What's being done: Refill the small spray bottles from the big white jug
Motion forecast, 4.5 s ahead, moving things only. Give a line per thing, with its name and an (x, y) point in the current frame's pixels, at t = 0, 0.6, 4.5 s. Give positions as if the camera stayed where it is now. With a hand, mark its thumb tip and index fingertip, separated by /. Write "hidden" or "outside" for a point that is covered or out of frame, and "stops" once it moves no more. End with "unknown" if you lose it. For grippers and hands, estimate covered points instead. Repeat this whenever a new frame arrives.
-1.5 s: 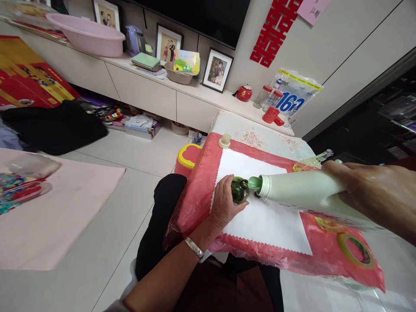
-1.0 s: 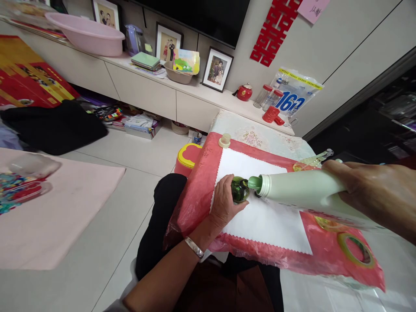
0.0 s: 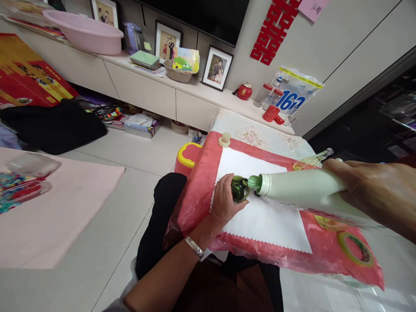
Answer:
right hand: (342, 190)/(338, 187) (342, 187)/(335, 184) (340, 187)/(330, 181)

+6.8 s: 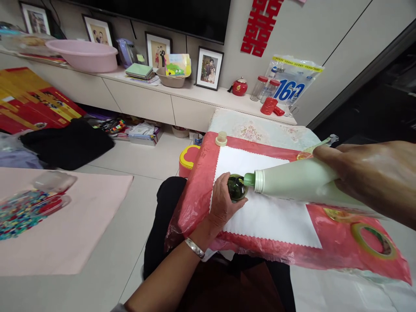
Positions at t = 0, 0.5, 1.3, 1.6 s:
big white jug with green spout: hidden (311, 188) (279, 142) (263, 145)
small dark green bottle: (237, 187) (233, 187) (229, 188) (228, 188)
left hand: (245, 197)/(229, 174) (242, 197)/(226, 173) (234, 195)/(222, 174) (232, 195)/(221, 175)

